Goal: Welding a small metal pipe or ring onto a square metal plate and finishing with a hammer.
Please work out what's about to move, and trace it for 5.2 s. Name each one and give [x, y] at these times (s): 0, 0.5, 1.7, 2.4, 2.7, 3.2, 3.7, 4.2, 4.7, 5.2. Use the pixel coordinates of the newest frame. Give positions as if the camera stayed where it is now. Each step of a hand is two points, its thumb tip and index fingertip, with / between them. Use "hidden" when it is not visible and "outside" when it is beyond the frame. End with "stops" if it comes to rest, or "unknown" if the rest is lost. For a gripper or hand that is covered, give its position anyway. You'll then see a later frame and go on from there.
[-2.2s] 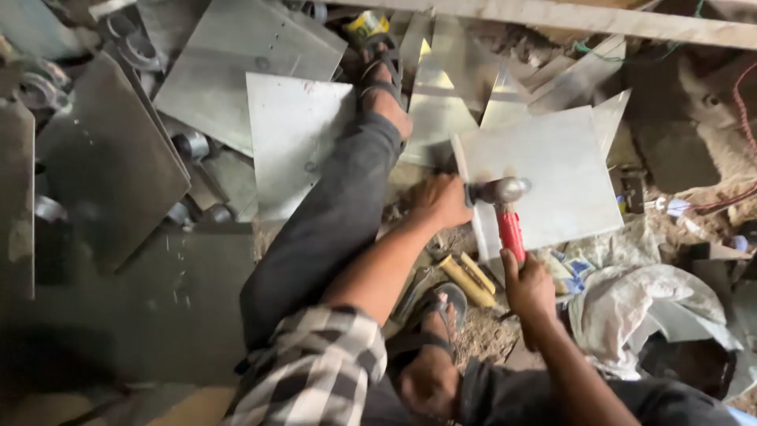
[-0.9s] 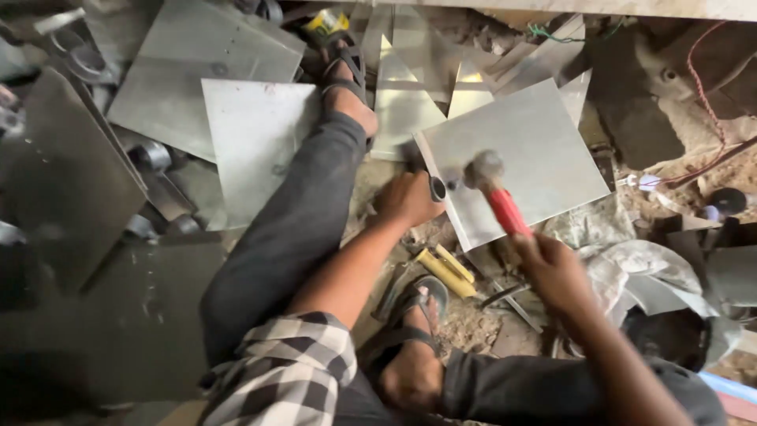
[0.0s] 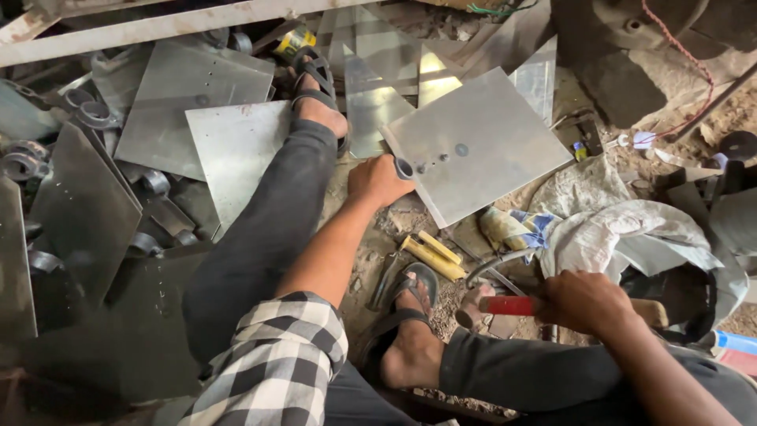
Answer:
square metal plate with ring bracket: [477, 147] [475, 142] [424, 162] [428, 160] [434, 151] [426, 143] [429, 142] [420, 144] stops
left hand: [414, 185]/[395, 174] [413, 181]/[397, 171] [382, 225]/[363, 213] [388, 205]/[361, 190] [389, 194]/[363, 183] [406, 204]/[375, 200] [407, 199]/[368, 167] [375, 137]/[354, 108] [409, 204]/[400, 177] [418, 238]/[425, 219]
right hand: [540, 318]/[548, 305] [494, 254]/[497, 248] [470, 206]/[463, 204] [606, 212]/[599, 202] [566, 234]/[565, 227] [548, 241]/[547, 236] [546, 237]/[546, 230] [552, 236]/[548, 230] [548, 242]/[546, 237] [532, 243]/[528, 235]

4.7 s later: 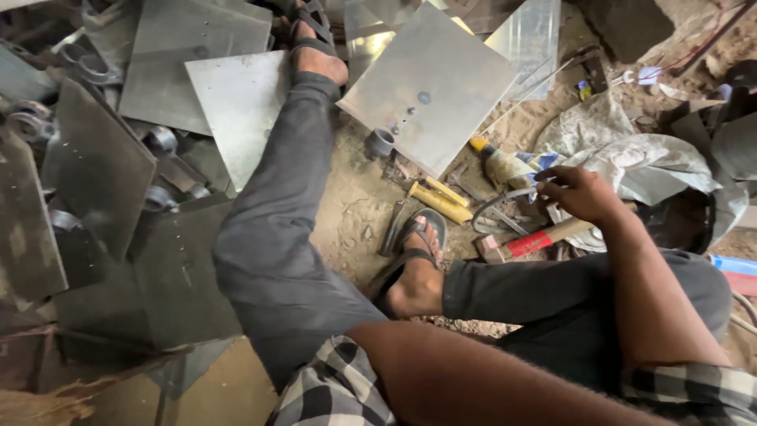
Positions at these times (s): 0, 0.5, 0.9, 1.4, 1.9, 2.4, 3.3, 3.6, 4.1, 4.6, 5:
left hand: [401, 150]/[392, 125] [410, 181]/[416, 163] [380, 165]/[378, 148] [370, 159]/[368, 142] [360, 152]/[360, 139] [362, 154]/[362, 144] [365, 158]/[363, 150] stops
right hand: [543, 186]/[542, 182] [527, 187]/[524, 181] [518, 199]/[518, 194] [457, 198]/[450, 195] [457, 197]/[451, 199] [466, 203]/[470, 205] [461, 198]/[462, 199] [461, 198]/[464, 201] [455, 201]/[455, 203] [455, 191]/[453, 192] [458, 202]/[446, 197]

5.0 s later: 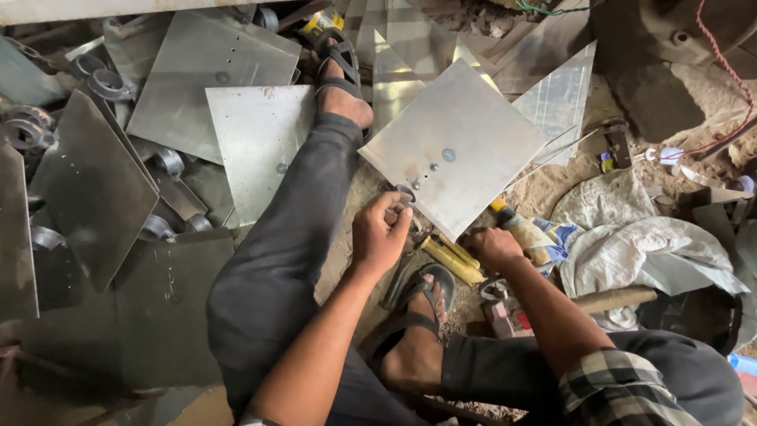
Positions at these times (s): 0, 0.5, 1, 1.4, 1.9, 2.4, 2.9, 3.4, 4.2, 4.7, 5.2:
square metal plate with ring bracket: [452, 148] [452, 148] [452, 148] [452, 148] [469, 150] [474, 153] [475, 154] [486, 156] [465, 121] [474, 121] [487, 123]
left hand: [408, 210]/[407, 198] [407, 213]/[406, 202] [408, 212]/[408, 203] [444, 225]/[442, 217] [412, 210]/[426, 178] [432, 198]/[404, 178] [424, 189]/[405, 178] [428, 176]/[409, 170] [405, 180]/[416, 193] [411, 187]/[423, 195] [414, 192]/[423, 200]
right hand: [480, 255]/[467, 248] [477, 243]/[485, 254] [479, 248]/[484, 254] [495, 256]/[505, 247] [520, 239]/[524, 238] [504, 260]/[511, 251] [500, 270]/[499, 264] [491, 280]/[491, 274] [484, 218]/[487, 204] [464, 185]/[467, 178] [472, 180]/[470, 180]

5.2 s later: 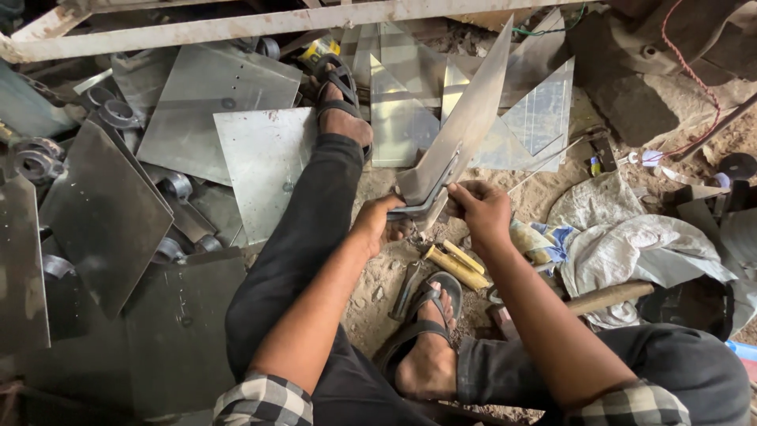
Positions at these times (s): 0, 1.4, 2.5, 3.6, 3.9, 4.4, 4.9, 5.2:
square metal plate with ring bracket: [461, 130] [479, 144] [468, 151] [475, 149] stops
small metal-handled hammer: [526, 300] [526, 300] [526, 300] [502, 266] [497, 258] [526, 232] [517, 221] [485, 192]
left hand: [399, 201]/[409, 208] [428, 197]/[412, 192] [422, 195]/[403, 187] [424, 194]/[407, 174] [425, 195]/[406, 175] stops
right hand: [452, 185]/[450, 186] [533, 193]/[468, 188] [520, 226]/[520, 228] [492, 255]/[491, 258] [494, 264]/[500, 259] [524, 238]/[531, 232] [526, 235]/[509, 251] [507, 204]/[497, 233]

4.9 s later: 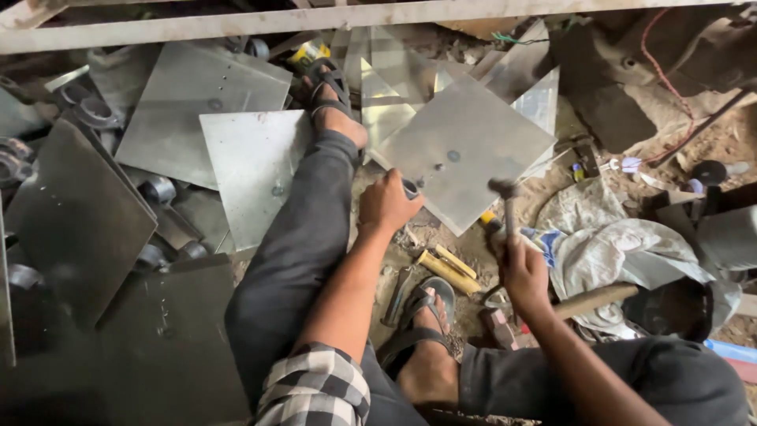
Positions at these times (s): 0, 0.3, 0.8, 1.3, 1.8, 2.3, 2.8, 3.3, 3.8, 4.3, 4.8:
square metal plate with ring bracket: [462, 153] [463, 152] [468, 156] [470, 156] [471, 161] [478, 162] [469, 162] [476, 167] [481, 176] [479, 170] [472, 158]
small metal-handled hammer: [510, 222] [486, 195] [475, 171] [457, 189] [456, 185] [477, 198] [456, 207] [469, 212] [442, 313] [375, 303] [375, 303]
yellow cloth-wrapped welding electrode holder: [499, 234] [499, 234] [499, 234] [499, 234] [499, 234] [499, 234] [499, 234] [499, 234] [499, 234] [499, 234] [521, 237]
left hand: [419, 194]/[399, 179] [420, 195]/[400, 180] [422, 200]/[401, 182] [422, 202]/[403, 183] [422, 203]/[402, 185] [423, 202]/[402, 183] [411, 197]/[394, 181] [413, 199]/[398, 179] [419, 212]/[390, 173] [417, 201]/[394, 177] [415, 198]/[390, 179]
right hand: [514, 237]/[497, 253] [497, 207]/[487, 235] [483, 181]/[477, 210] [464, 195]/[468, 216] [466, 191]/[472, 215] [484, 207]/[489, 236] [465, 217]/[467, 244] [476, 224]/[479, 241] [450, 329]/[450, 322] [378, 340]/[376, 333] [497, 238]/[516, 230]

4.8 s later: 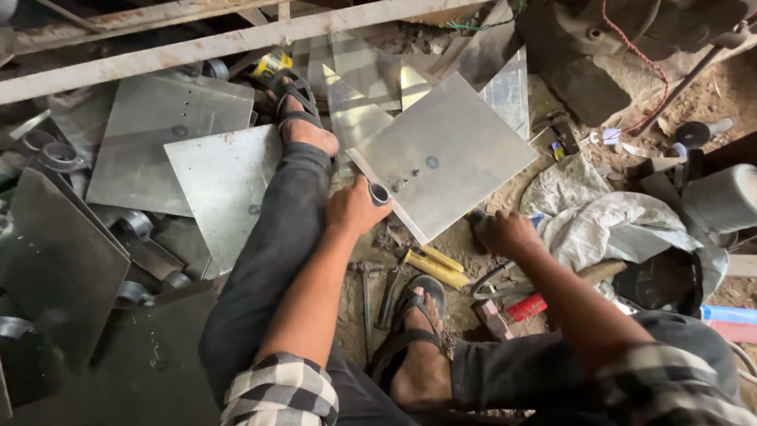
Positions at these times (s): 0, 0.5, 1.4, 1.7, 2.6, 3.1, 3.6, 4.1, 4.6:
yellow cloth-wrapped welding electrode holder: [497, 230] [519, 225] [602, 254] [559, 279] [522, 291] [524, 294] stops
right hand: [481, 231]/[499, 221] [509, 235]/[526, 222] [604, 285]/[595, 255] [536, 310]/[553, 264] [513, 321]/[526, 281] stops

